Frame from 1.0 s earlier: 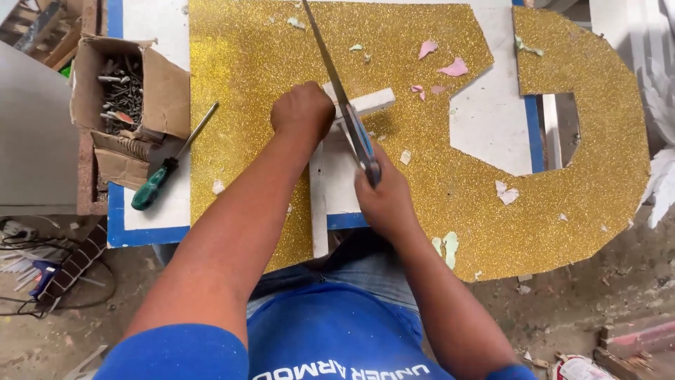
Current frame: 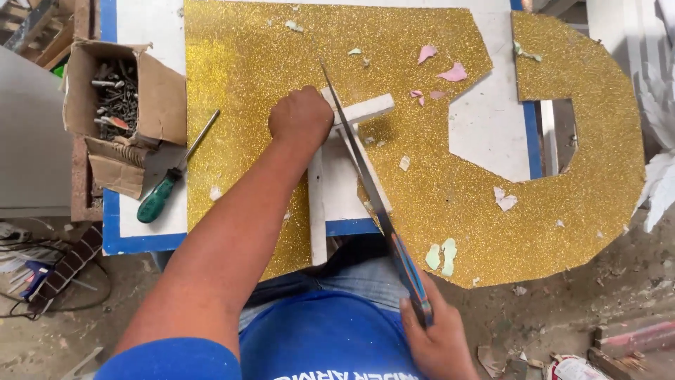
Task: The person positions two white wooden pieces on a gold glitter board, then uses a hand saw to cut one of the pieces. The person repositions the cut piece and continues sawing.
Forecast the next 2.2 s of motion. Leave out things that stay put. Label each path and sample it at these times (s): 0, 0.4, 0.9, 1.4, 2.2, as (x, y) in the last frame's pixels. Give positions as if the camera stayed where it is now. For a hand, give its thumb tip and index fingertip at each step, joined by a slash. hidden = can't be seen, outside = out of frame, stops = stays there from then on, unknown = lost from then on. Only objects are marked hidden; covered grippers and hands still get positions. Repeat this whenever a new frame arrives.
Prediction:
hand saw with black and blue handle: (380, 211) (340, 102) (344, 110) (381, 217) (391, 232)
right hand: (401, 294)/(408, 262) (360, 176)/(366, 144) (357, 178)/(368, 144) (401, 304)/(409, 266) (412, 320)/(416, 281)

